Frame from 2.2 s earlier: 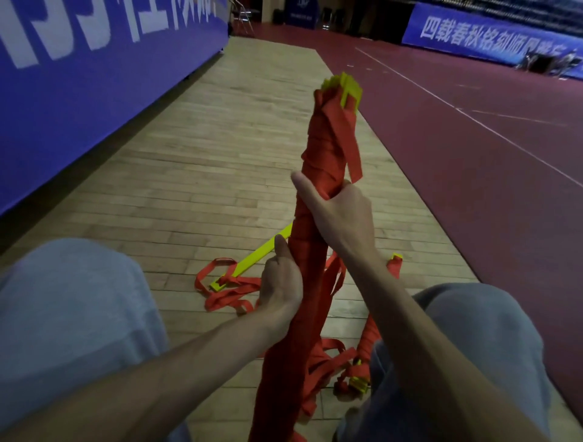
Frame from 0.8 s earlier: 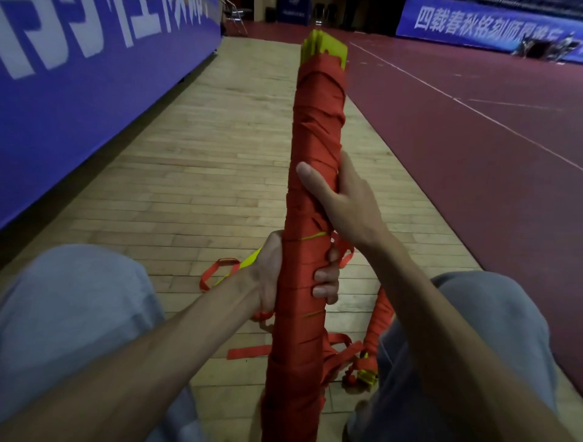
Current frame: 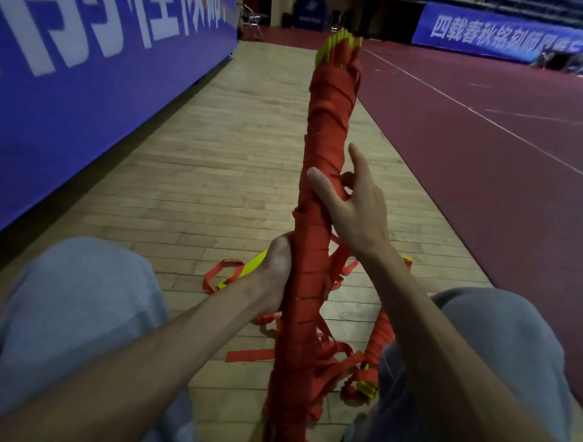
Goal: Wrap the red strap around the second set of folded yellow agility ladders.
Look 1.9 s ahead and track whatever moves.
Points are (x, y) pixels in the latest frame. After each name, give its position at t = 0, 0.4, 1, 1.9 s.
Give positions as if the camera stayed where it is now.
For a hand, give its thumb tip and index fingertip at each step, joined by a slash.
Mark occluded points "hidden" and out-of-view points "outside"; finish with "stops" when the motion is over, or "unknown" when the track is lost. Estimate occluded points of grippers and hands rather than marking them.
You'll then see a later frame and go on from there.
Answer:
folded yellow agility ladder with red strap: (312, 237) (308, 252) (312, 212) (304, 240)
right hand: (307, 171)/(340, 147) (300, 179)/(312, 190) (309, 164)/(317, 161) (298, 177)/(311, 187)

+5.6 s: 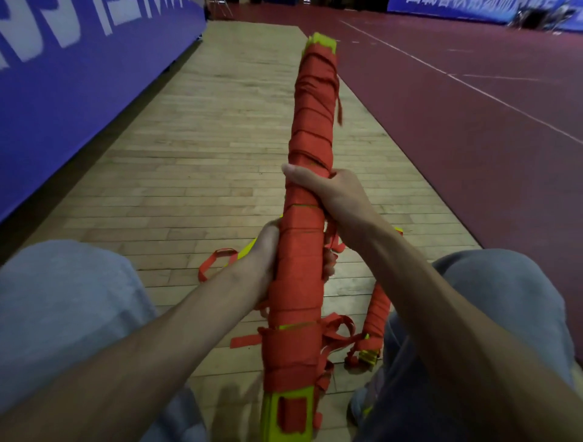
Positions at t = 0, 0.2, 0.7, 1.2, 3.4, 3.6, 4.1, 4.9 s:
folded yellow agility ladder with red strap: (303, 228) (316, 205) (277, 199) (317, 198) (331, 184) (328, 180) (319, 186) (253, 238)
left hand: (306, 220)/(330, 247) (289, 219)/(318, 237) (283, 205)/(301, 226) (290, 201)/(324, 224) (339, 241)/(319, 227) (318, 255)/(311, 232) (321, 260)/(327, 248) (270, 173)/(259, 187)
right hand: (280, 173)/(293, 185) (285, 182)/(309, 191) (275, 158)/(281, 180) (287, 169)/(305, 182) (306, 166)/(325, 189) (304, 160)/(321, 189) (293, 168)/(303, 168) (228, 236)/(252, 221)

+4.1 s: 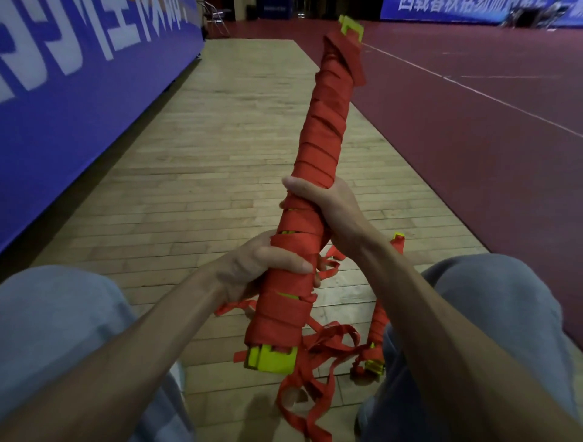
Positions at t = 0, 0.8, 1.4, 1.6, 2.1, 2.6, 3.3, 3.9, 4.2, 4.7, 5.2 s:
folded yellow agility ladder with red strap: (307, 200) (245, 254) (255, 213) (242, 218) (250, 219) (232, 205) (248, 189) (234, 189) (243, 205) (230, 197) (241, 209)
left hand: (312, 274)/(319, 262) (260, 189)/(251, 202) (273, 175)/(265, 182) (266, 183)/(248, 182) (259, 170)/(261, 179) (262, 169)/(246, 167) (286, 175)/(253, 173) (253, 157)/(262, 168) (268, 171)/(255, 179) (232, 160)/(241, 168) (274, 186)/(250, 192)
right hand: (281, 184)/(291, 183) (218, 255)/(245, 237) (223, 260)/(266, 248) (220, 275)/(260, 254) (234, 278)/(246, 258) (212, 290)/(236, 239) (224, 269)/(254, 256) (226, 278)/(232, 258) (224, 265)/(259, 250) (245, 248)/(242, 256) (228, 264)/(267, 262)

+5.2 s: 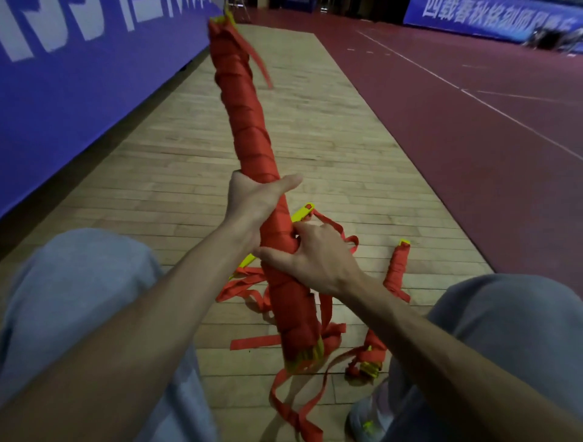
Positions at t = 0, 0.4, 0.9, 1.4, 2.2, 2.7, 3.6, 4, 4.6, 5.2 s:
folded yellow agility ladder with red strap: (268, 196) (269, 184) (277, 188) (262, 178) (253, 187) (261, 153) (249, 158) (253, 157) (256, 152) (246, 159)
left hand: (303, 176)/(277, 179) (286, 172)/(293, 167) (318, 177)/(290, 176) (276, 158)/(283, 131) (270, 160)/(267, 167) (277, 126)/(288, 123) (262, 132)/(269, 126) (298, 166)/(271, 159) (273, 132)/(280, 112) (280, 152)/(260, 147)
right hand: (252, 249)/(288, 252) (258, 254)/(263, 257) (265, 260)/(284, 265) (273, 269)/(259, 253) (258, 247)/(261, 236) (261, 251)/(269, 223) (265, 258)/(260, 242) (253, 259)/(288, 236) (266, 246)/(275, 240) (258, 228)/(266, 237)

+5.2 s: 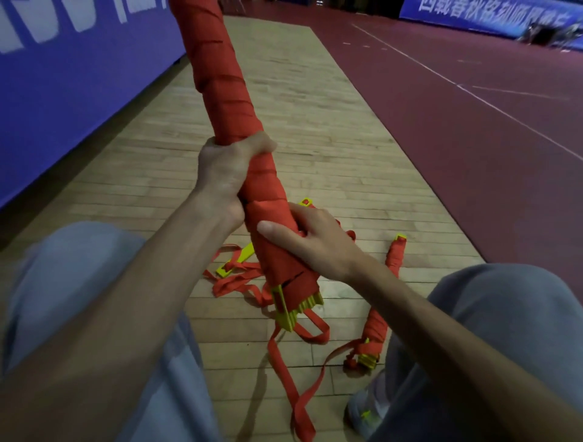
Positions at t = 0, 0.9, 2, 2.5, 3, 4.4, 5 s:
folded yellow agility ladder with red strap: (246, 150) (232, 138) (320, 202) (278, 240) (315, 262) (305, 236) (330, 229)
left hand: (281, 144)/(260, 139) (268, 134)/(253, 138) (312, 241)/(325, 192) (315, 217)/(285, 183) (334, 238)/(311, 198) (329, 233)/(310, 189) (362, 222)/(367, 235)
right hand: (259, 219)/(266, 229) (266, 221)/(261, 207) (339, 189)/(333, 213) (322, 188)/(326, 208) (306, 180)/(333, 208) (319, 161)/(329, 186) (364, 121)/(351, 153)

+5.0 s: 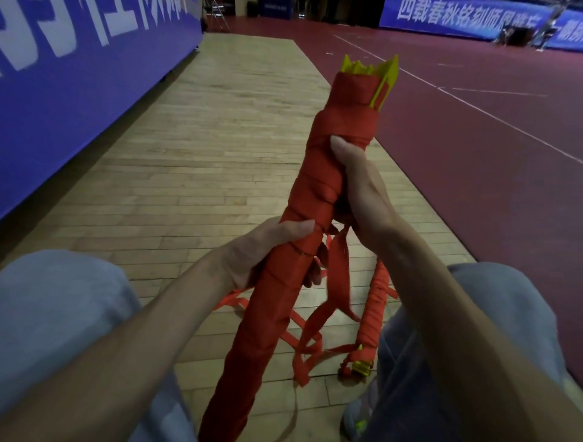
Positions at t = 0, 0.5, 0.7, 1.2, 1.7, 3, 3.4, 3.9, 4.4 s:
folded yellow agility ladder with red strap: (296, 242) (275, 240) (264, 240) (284, 257) (300, 235) (285, 255) (300, 229) (278, 242) (275, 251)
left hand: (323, 234)/(335, 245) (304, 238)/(303, 234) (308, 225)/(295, 218) (307, 239)/(288, 200) (300, 204)/(302, 188) (314, 245)/(290, 220) (320, 207)/(307, 192) (320, 222)/(298, 209) (320, 233)/(282, 213)
right hand: (322, 134)/(313, 165) (326, 204)/(311, 199) (333, 199)/(311, 203) (281, 186)/(314, 224) (327, 141)/(330, 184) (292, 185)/(314, 222) (315, 146)/(322, 188) (300, 160)/(305, 204) (293, 178)/(292, 203)

